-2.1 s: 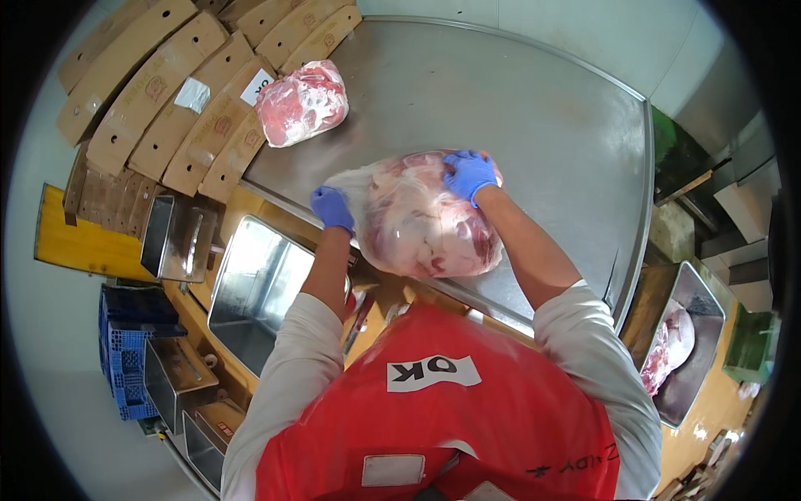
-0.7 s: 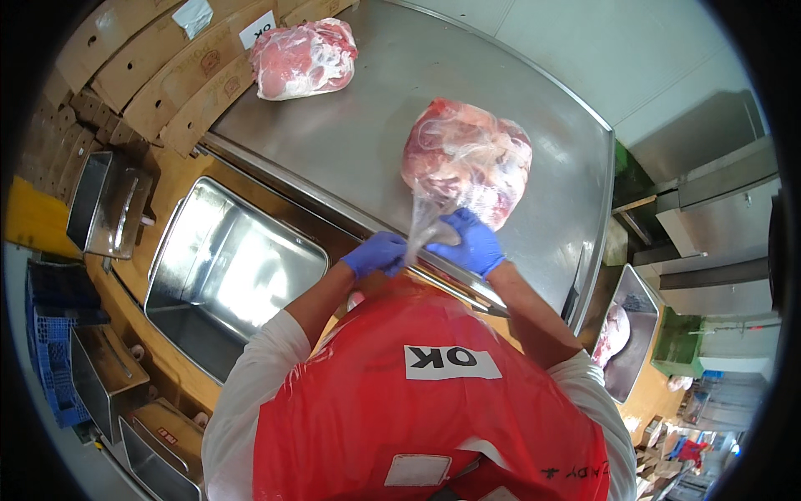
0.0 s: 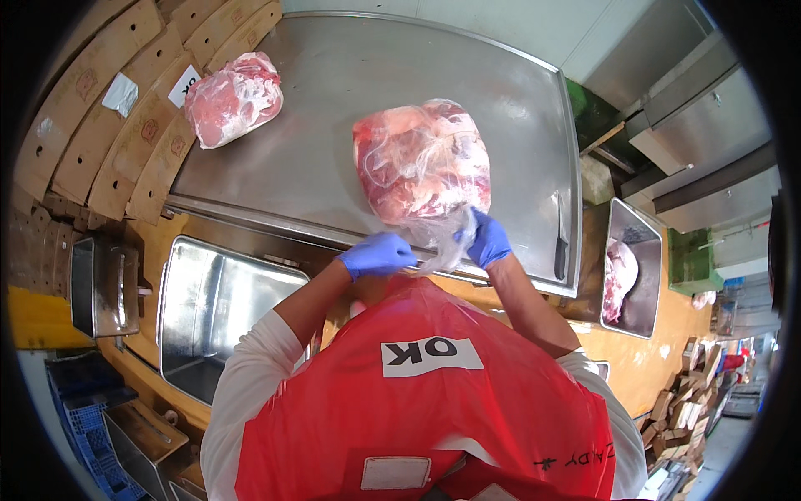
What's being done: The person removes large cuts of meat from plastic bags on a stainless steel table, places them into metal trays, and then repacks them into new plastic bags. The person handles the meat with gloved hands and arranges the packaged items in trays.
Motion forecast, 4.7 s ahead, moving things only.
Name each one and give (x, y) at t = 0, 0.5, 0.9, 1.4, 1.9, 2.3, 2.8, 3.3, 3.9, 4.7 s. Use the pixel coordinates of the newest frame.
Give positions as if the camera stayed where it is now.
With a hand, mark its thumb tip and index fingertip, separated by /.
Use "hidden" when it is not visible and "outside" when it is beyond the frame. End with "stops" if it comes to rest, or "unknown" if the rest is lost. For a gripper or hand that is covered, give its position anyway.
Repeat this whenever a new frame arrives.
large pork leg cut with skin: (422, 163) (427, 168) (435, 162) (447, 157) (459, 157) (462, 160) (450, 163) (451, 166) (449, 169) (450, 177)
clear plastic wrap: (428, 198) (438, 187) (453, 190) (459, 185) (454, 185) (441, 195) (419, 195) (418, 198) (440, 201) (447, 193)
left hand: (409, 255)/(401, 260) (385, 196)/(389, 184) (393, 189)/(392, 186) (425, 179)/(421, 166) (468, 259)/(472, 239) (395, 259)/(398, 256) (347, 240)/(349, 234) (343, 230)/(340, 205) (389, 193)/(374, 173) (395, 214)/(396, 209)
right hand: (475, 209)/(462, 210) (499, 191)/(498, 194) (488, 225)/(487, 226) (541, 188)/(535, 191) (477, 249)/(467, 254) (477, 216)/(473, 216) (470, 231)/(471, 235) (465, 231)/(462, 236) (508, 224)/(505, 227) (514, 174)/(495, 168)

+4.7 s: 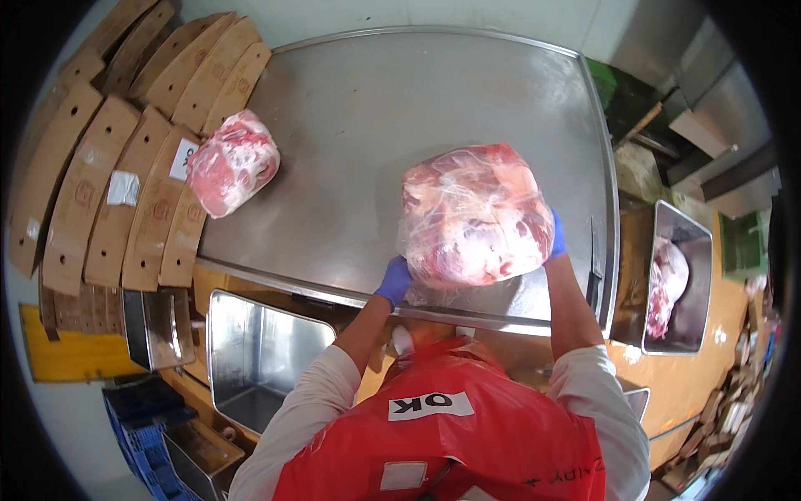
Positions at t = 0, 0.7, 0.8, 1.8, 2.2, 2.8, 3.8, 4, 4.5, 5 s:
large pork leg cut with skin: (476, 215) (414, 284) (410, 281) (388, 173) (384, 173) (384, 173) (384, 173) (383, 177) (391, 205) (403, 242)
clear plastic wrap: (472, 239) (405, 295) (400, 294) (399, 248) (384, 238) (373, 242) (405, 240) (404, 246) (398, 268) (412, 298)
left hand: (418, 267)/(419, 260) (352, 330)/(359, 324) (341, 324)/(349, 321) (323, 295)/(326, 292) (381, 299)/(374, 292) (361, 310)/(356, 292) (379, 243)/(378, 244) (374, 255)/(373, 260) (344, 281)/(342, 284) (345, 305)/(345, 305)
right hand: (546, 209)/(524, 204) (471, 279)/(462, 265) (472, 276)/(464, 264) (502, 252)/(503, 261) (393, 172)/(401, 133) (379, 234)/(373, 226) (452, 205)/(457, 200) (459, 218)/(459, 217) (461, 276)/(458, 281) (491, 280)/(484, 281)

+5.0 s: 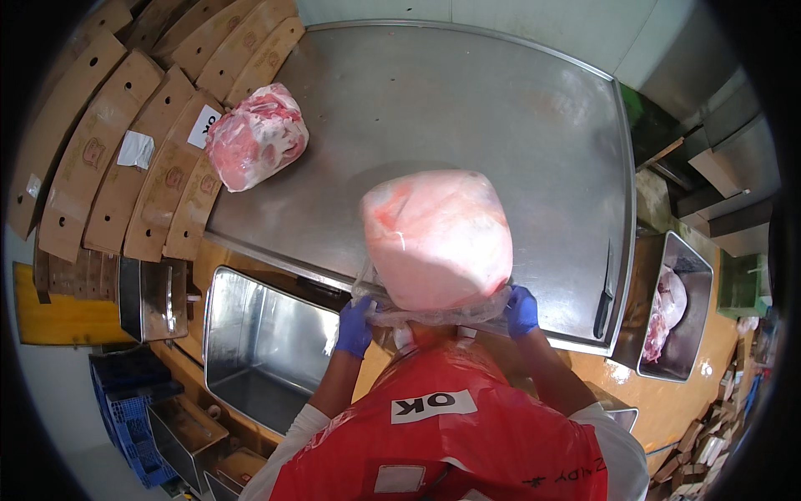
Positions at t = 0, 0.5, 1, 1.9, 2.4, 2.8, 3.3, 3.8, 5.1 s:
large pork leg cut with skin: (438, 240) (438, 238) (456, 198) (403, 156) (361, 196) (336, 185) (340, 180) (382, 193) (453, 228)
clear plastic wrap: (436, 297) (441, 301) (456, 266) (425, 276) (375, 262) (360, 221) (360, 216) (393, 227) (461, 265)
left hand: (367, 296)/(367, 296) (401, 302)/(405, 299) (372, 235)/(386, 238) (380, 342)/(384, 338) (293, 270)/(288, 263) (296, 199)/(292, 189) (305, 205)/(302, 195) (384, 228)/(336, 203) (314, 223)/(318, 222)
right hand: (512, 288)/(506, 288) (497, 285)/(492, 280) (538, 232)/(523, 226) (496, 342)/(496, 341) (443, 216)/(442, 210) (374, 180)/(375, 158) (387, 181)/(390, 176) (445, 217)/(449, 211) (600, 293)/(600, 291)

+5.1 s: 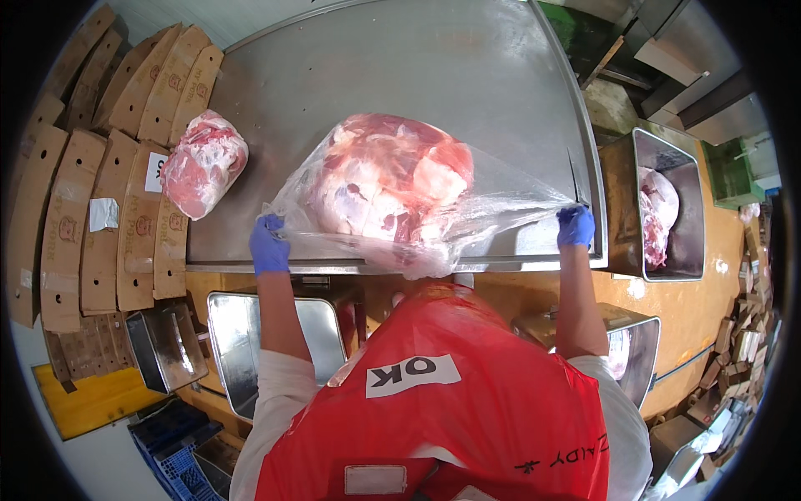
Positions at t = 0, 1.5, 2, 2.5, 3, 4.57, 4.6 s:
large pork leg cut with skin: (392, 180) (402, 189) (401, 188) (401, 188) (405, 205) (369, 127) (369, 130)
clear plastic wrap: (414, 214) (407, 227) (431, 238) (420, 248) (418, 252) (409, 226) (408, 230)
left hand: (270, 219)/(273, 218) (308, 257)/(312, 251) (375, 277)/(377, 271) (402, 268)/(390, 249) (384, 285)/(383, 275) (363, 277)/(365, 275) (360, 282)/(362, 281)
right hand: (575, 205)/(574, 203) (461, 239)/(454, 241) (479, 204)/(498, 178) (449, 214)/(454, 201) (492, 227)/(489, 229) (502, 232)/(510, 238) (496, 235)/(504, 241)

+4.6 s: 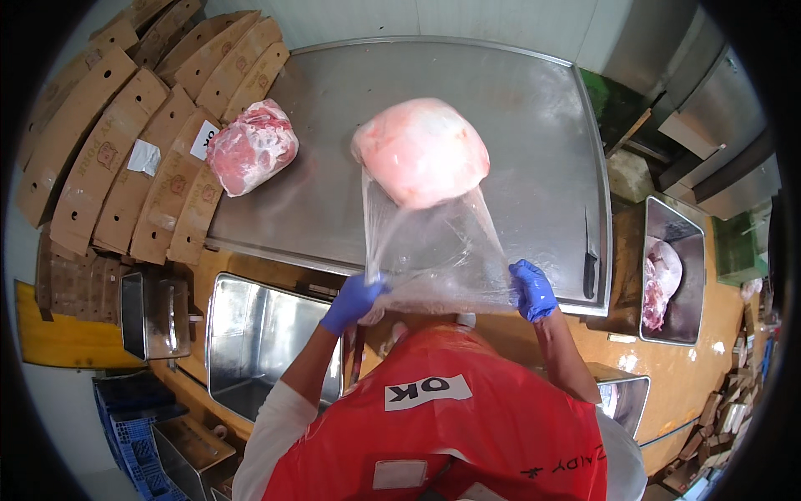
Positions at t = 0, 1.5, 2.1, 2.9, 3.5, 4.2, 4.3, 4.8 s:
large pork leg cut with skin: (422, 153) (437, 195) (434, 113) (476, 97) (443, 164) (432, 235) (433, 230) (449, 227)
clear plastic wrap: (437, 248) (445, 266) (438, 179) (438, 177) (416, 244) (432, 256) (427, 261) (417, 285)
left hand: (383, 288)/(384, 288) (420, 260)/(425, 259) (389, 128)/(397, 124) (364, 189)/(375, 188) (334, 268)/(333, 265) (412, 225)/(392, 207) (385, 215)/(372, 205) (357, 246)/(358, 244)
right hand: (513, 267)/(520, 272) (495, 217)/(483, 219) (504, 142)/(495, 139) (491, 230)/(485, 232) (484, 225)/(492, 220) (497, 176)/(492, 179) (522, 179)/(519, 182) (527, 235)/(508, 240)

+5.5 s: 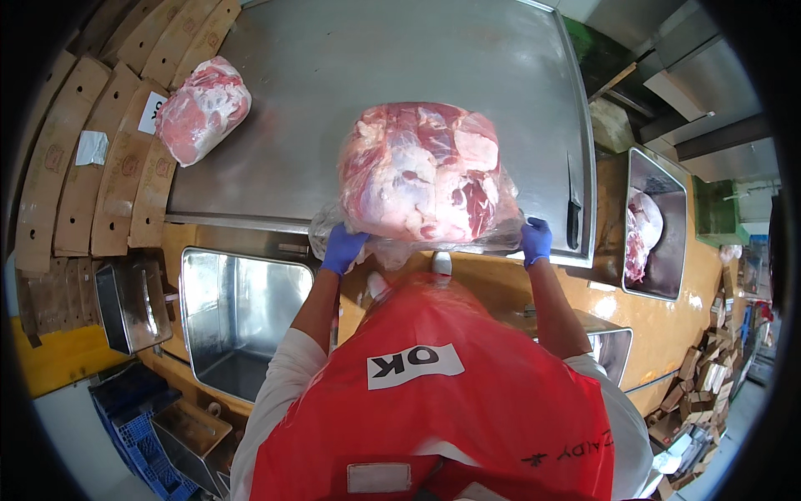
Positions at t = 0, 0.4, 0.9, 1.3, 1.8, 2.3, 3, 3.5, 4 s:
large pork leg cut with skin: (421, 173) (417, 174) (404, 159) (401, 72) (428, 40) (439, 26) stops
clear plastic wrap: (414, 243) (384, 250) (402, 213) (378, 148) (361, 214) (427, 205) (323, 211) (407, 179) (453, 119)
left hand: (369, 230)/(367, 224) (367, 241)/(367, 240) (339, 168)/(340, 162) (269, 129)/(276, 123) (265, 243)/(269, 236) (421, 273)/(426, 226) (250, 209)/(238, 175) (422, 179)/(417, 141) (426, 86)/(448, 80)
right hand: (525, 222)/(524, 221) (471, 194)/(458, 189) (484, 178)/(480, 187) (516, 106)/(498, 105) (445, 230)/(432, 232) (392, 296)/(384, 291) (366, 220)/(357, 199) (411, 183)/(405, 170) (453, 168)/(466, 130)

